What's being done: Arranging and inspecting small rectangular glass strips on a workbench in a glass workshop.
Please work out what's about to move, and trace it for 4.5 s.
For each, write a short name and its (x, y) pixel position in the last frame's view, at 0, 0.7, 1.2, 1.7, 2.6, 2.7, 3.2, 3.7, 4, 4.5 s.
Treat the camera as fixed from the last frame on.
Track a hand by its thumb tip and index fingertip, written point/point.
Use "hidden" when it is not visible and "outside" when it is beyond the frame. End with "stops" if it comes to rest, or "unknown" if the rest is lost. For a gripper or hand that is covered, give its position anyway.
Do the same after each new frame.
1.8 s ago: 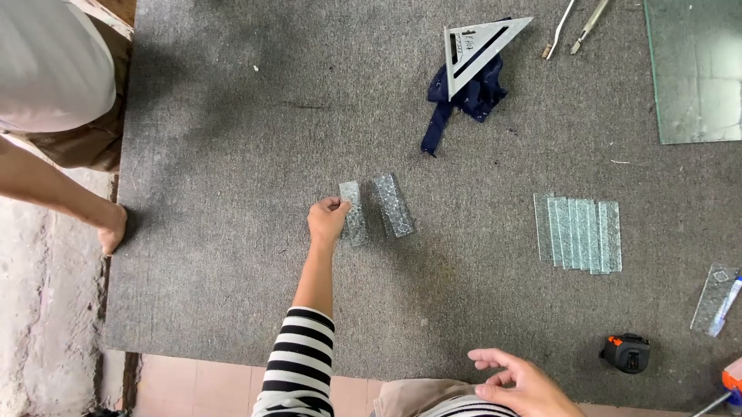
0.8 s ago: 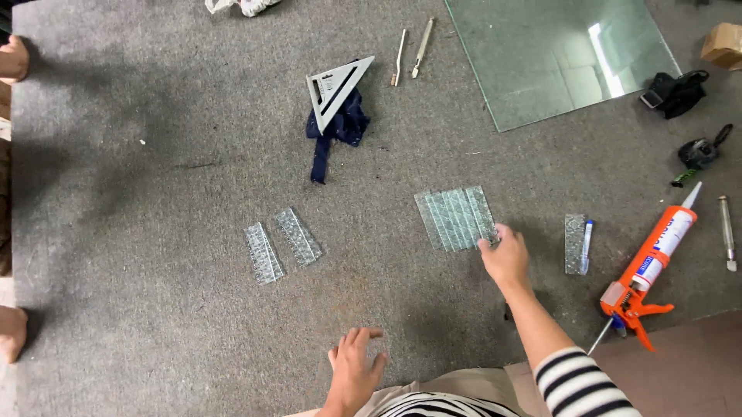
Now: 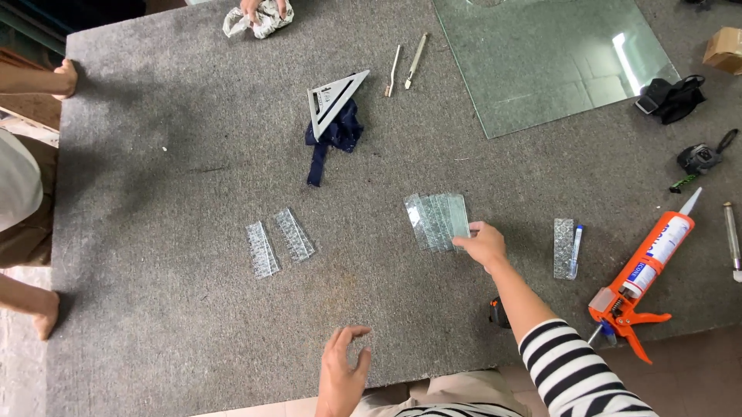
patterned glass strip: (453, 220) (446, 310) (388, 369) (339, 353) (353, 317) stops
patterned glass strip: (460, 219) (449, 315) (419, 352) (420, 311) (408, 304) (400, 303) stops
orange caulking gun: (641, 269) (641, 269) (641, 269) (641, 269) (641, 269) (641, 269) (639, 273) (672, 290) (690, 335) (500, 377)
left hand: (367, 350)/(367, 331) (447, 305)/(437, 299) (398, 344)/(393, 342) (342, 350)/(340, 349) (346, 318)/(345, 309) (348, 322)/(345, 312) (400, 313)/(375, 292) (408, 308)/(385, 280) (384, 310)/(357, 290) (341, 344)/(300, 319)
right hand: (454, 240)/(468, 228) (457, 352)/(440, 318) (407, 416)/(390, 368) (424, 338)/(418, 322) (422, 325)/(422, 309) (446, 320)/(442, 301) (620, 344)/(638, 304) (668, 354)/(686, 341) outside outside

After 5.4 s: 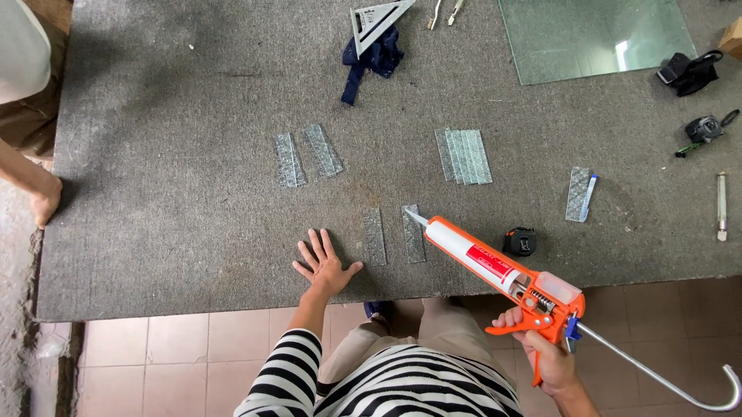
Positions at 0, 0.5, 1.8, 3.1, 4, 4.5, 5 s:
orange caulking gun: (503, 273) (502, 274) (530, 316) (527, 313) (646, 292) (628, 288) (558, 292)
right hand: (522, 330)/(514, 324) (519, 331)/(513, 326) (555, 383)/(543, 378) (552, 381)/(544, 375) (661, 365)/(647, 347) (679, 356)/(654, 347) (596, 357)/(585, 348)

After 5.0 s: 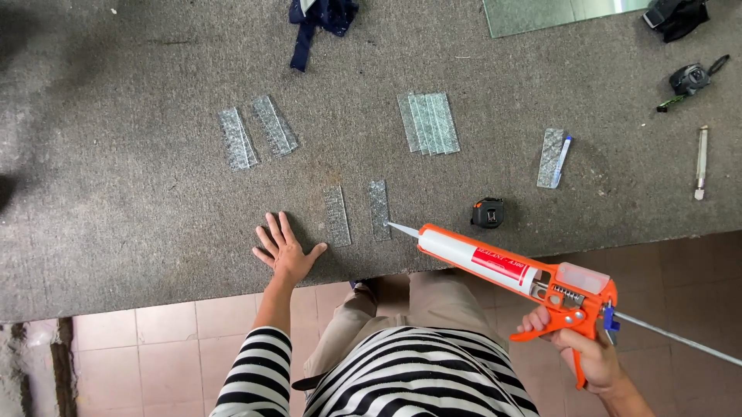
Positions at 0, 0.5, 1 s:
orange caulking gun: (516, 272) (503, 268) (499, 266)
right hand: (552, 335)/(541, 326) (537, 332)/(529, 323) (532, 329)/(521, 321)

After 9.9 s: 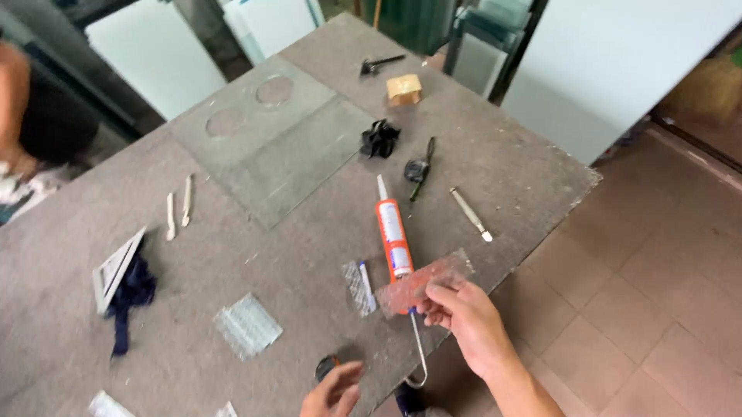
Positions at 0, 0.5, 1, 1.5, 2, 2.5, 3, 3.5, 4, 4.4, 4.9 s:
patterned glass strip: (424, 283) outside outside outside stops
left hand: (363, 380)/(369, 362) outside outside outside (218, 416)/(211, 414) stops
right hand: (430, 289)/(432, 289) outside outside outside stops

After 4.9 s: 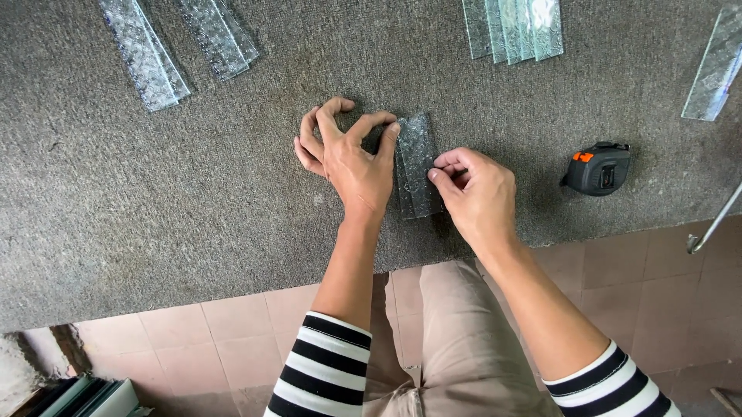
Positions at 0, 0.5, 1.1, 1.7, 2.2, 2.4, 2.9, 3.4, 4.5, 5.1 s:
patterned glass strip: (421, 164) (420, 165) (418, 165) (419, 164) (418, 163) (418, 165) (419, 165) (418, 166) (420, 171) (433, 227)
patterned glass strip: (409, 168) (409, 168) (409, 168) (409, 168) (409, 168) (409, 168) (409, 168) (409, 168) (410, 174) (421, 229)
left hand: (395, 126)/(387, 121) (394, 125)/(386, 122) (393, 125)/(388, 122) (394, 125)/(388, 120) (395, 123)/(388, 119) (395, 124)/(388, 121) (394, 126)/(388, 121) (394, 127)/(388, 122) (362, 161)/(389, 129) (368, 226)/(397, 195)
right hand: (436, 173)/(435, 166) (435, 173)/(435, 166) (437, 172)/(437, 167) (435, 173)/(436, 167) (427, 177)/(438, 168) (425, 179)/(438, 168) (425, 181)/(439, 169) (424, 181)/(439, 168) (451, 264)/(444, 262) (422, 288)/(422, 272)

